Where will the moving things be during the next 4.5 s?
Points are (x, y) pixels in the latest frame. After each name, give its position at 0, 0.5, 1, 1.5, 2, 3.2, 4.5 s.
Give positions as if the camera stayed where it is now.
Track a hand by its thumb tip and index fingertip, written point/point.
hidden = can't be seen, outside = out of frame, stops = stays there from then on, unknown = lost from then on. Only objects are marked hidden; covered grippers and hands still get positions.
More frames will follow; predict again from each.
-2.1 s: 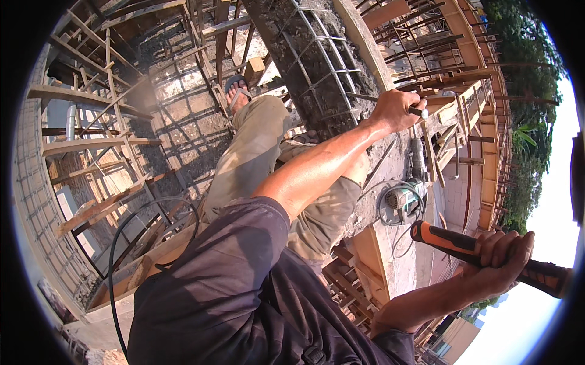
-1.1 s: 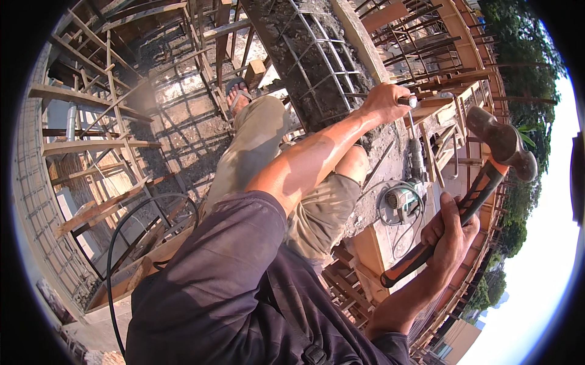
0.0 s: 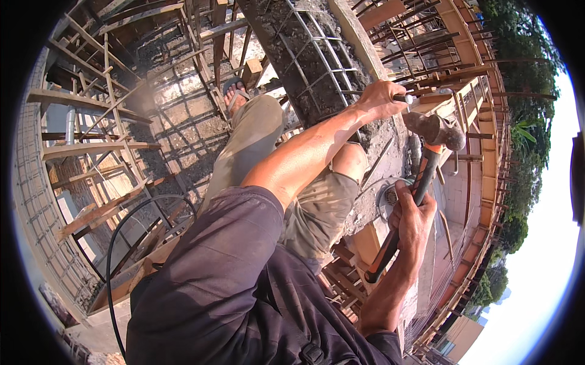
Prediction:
ball-peen hammer with black and orange handle: (421, 184) (417, 180) (504, 234) (402, 210) (342, 233) (301, 219) (301, 213)
long steel rebar chisel: (377, 95) (377, 98) (380, 98) (373, 78) (390, 69) (327, 72) (428, 112)
left hand: (409, 103)/(402, 100) (407, 115)/(401, 109) (405, 109)/(403, 105) (400, 85)/(390, 87) (406, 75)/(393, 77) (344, 35)/(327, 63) (461, 93)/(422, 116)
right hand: (401, 181)/(407, 199) (396, 177)/(399, 193) (471, 179)/(462, 199) (384, 208)/(387, 222) (327, 234)/(327, 248) (293, 228)/(298, 239) (292, 225)/(299, 238)

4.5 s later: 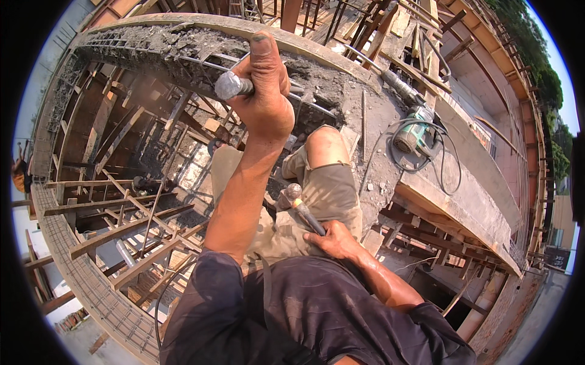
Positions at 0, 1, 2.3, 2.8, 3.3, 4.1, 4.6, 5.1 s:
ball-peen hammer with black and orange handle: (311, 222) (493, 239) (507, 269) (511, 266) (526, 270) (435, 200) (438, 187) (503, 231)
long steel rebar chisel: (261, 89) (376, 117) (362, 105) (358, 105) (361, 104) (358, 101) (357, 99) (362, 101)
left hand: (258, 38)/(276, 89) (430, 120)/(409, 124) (418, 101)/(403, 109) (414, 98)/(402, 103) (411, 107)/(403, 103) (402, 102)/(399, 96) (403, 103)/(395, 97) (406, 105)/(399, 99)
right hand: (307, 237)/(324, 243) (476, 234)/(467, 248) (483, 219)/(470, 245) (499, 217)/(482, 241) (550, 245)/(524, 267) (416, 197)/(422, 215) (432, 193)/(432, 212) (479, 193)/(469, 217)

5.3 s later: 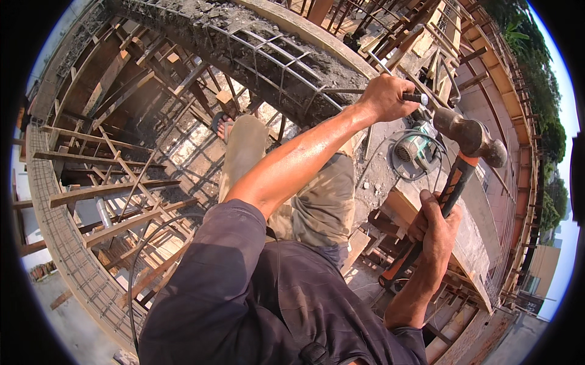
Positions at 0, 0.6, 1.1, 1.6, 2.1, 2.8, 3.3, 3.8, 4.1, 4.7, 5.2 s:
ball-peen hammer with black and orange handle: (449, 196) (445, 187) (441, 180) (437, 174) (467, 217) (445, 220) (439, 227) (421, 211) (471, 253) (407, 218) (366, 198)
long steel rebar chisel: (375, 93) (374, 92) (376, 95) (375, 92) (388, 118) (385, 82) (385, 107) (372, 113) (377, 116) (384, 119) (362, 83)
left hand: (416, 102)/(412, 96) (416, 102)/(409, 96) (417, 104)/(410, 98) (418, 108)/(409, 101) (434, 137)/(419, 134) (443, 84)/(434, 84) (440, 111)/(418, 119) (419, 120)/(399, 126) (426, 128)/(407, 131) (425, 130)/(406, 132) (388, 65)/(371, 83)
right hand: (433, 190)/(437, 211) (429, 191)/(434, 209) (419, 175)/(426, 193) (430, 172)/(432, 193) (446, 208)/(448, 225) (423, 215)/(430, 234) (413, 222)/(420, 240) (401, 206)/(402, 226) (454, 229)/(441, 251) (387, 216)/(390, 233) (360, 202)/(366, 208)

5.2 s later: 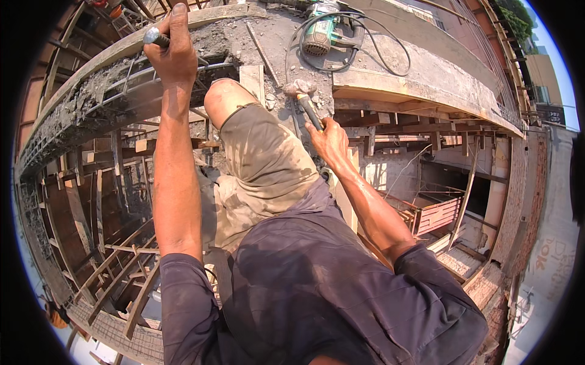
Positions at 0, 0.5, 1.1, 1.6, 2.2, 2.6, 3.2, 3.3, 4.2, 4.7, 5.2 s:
ball-peen hammer with black and orange handle: (313, 117) (304, 131) stops
long steel rebar chisel: (174, 50) (173, 53) (163, 61) (163, 62) (162, 61) (157, 58) (161, 54) (161, 54) (169, 50) (173, 48) (176, 54)
left hand: (177, 12)/(184, 39) (162, 17)/(172, 44) (155, 33)/(167, 56) (155, 35)/(167, 55) (156, 34)/(168, 56) (159, 20)/(170, 44) (157, 19)/(169, 45) (158, 20)/(169, 44) (175, 14)/(180, 36) (183, 19)/(186, 31) (191, 11)/(197, 25)
right hand: (308, 127)/(320, 126) (300, 123)/(308, 114) (238, 145)/(249, 105) (238, 144)/(247, 106) (238, 144)/(248, 105) (239, 143)/(248, 103) (241, 141)/(250, 102) (241, 141)/(250, 102) (244, 139)/(251, 102) stops

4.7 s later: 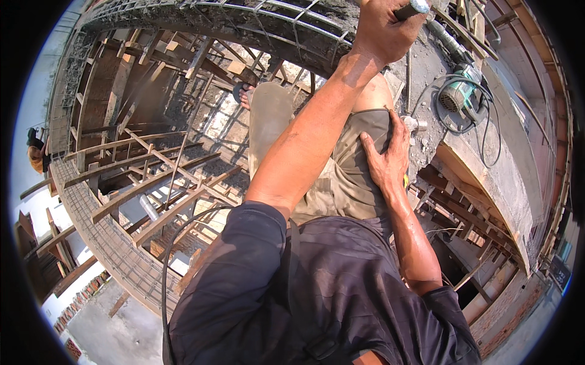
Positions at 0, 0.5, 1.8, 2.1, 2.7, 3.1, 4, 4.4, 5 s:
ball-peen hammer with black and orange handle: (408, 155) (408, 155) (408, 155) (408, 155) (408, 155) (408, 155) (408, 155) (406, 166) (451, 178)
long steel rebar chisel: (388, 22) (384, 27) (388, 28) (386, 28) (381, 21) (374, 20) (380, 20) (384, 18) (425, 58)
left hand: (420, 12)/(411, 21) (432, 14)/(421, 25) (433, 19)/(423, 21) (432, 19)/(424, 18) (410, 0)/(401, 24) (410, 3)/(395, 26) outside/(395, 21) outside/(398, 21) (482, 66)/(463, 68)
right hand: (367, 137)/(394, 112) (369, 137)/(395, 112) (370, 136)/(395, 110) (368, 136)/(394, 111) outside/(299, 357) (528, 162)/(432, 150) (408, 156)/(418, 151) (398, 165)/(408, 160) (441, 171)/(440, 177)

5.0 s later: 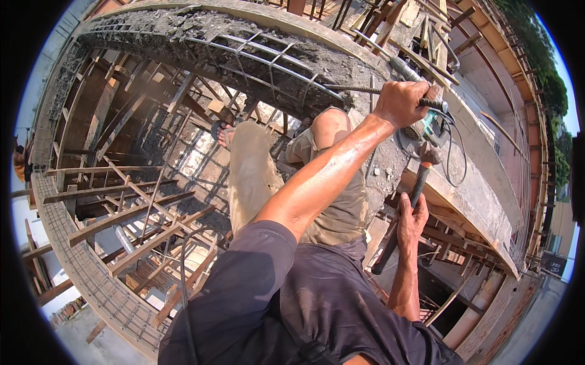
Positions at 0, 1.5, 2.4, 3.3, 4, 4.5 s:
ball-peen hammer with black and orange handle: (414, 196) (515, 236) (511, 236) (455, 201) (472, 225) (520, 230)
long steel rebar chisel: (384, 93) (384, 96) (386, 96) (383, 75) (432, 70) (393, 65)
left hand: (435, 92)/(419, 97) (434, 97)/(418, 104) (433, 104)/(422, 105) (429, 74)/(420, 74) (493, 71)/(475, 79) (446, 52)/(430, 65)
right hand: (405, 193)/(406, 198) (506, 213)/(496, 239) (509, 196)/(496, 219) (430, 194)/(436, 209) (452, 211)/(452, 229) (509, 206)/(501, 231)

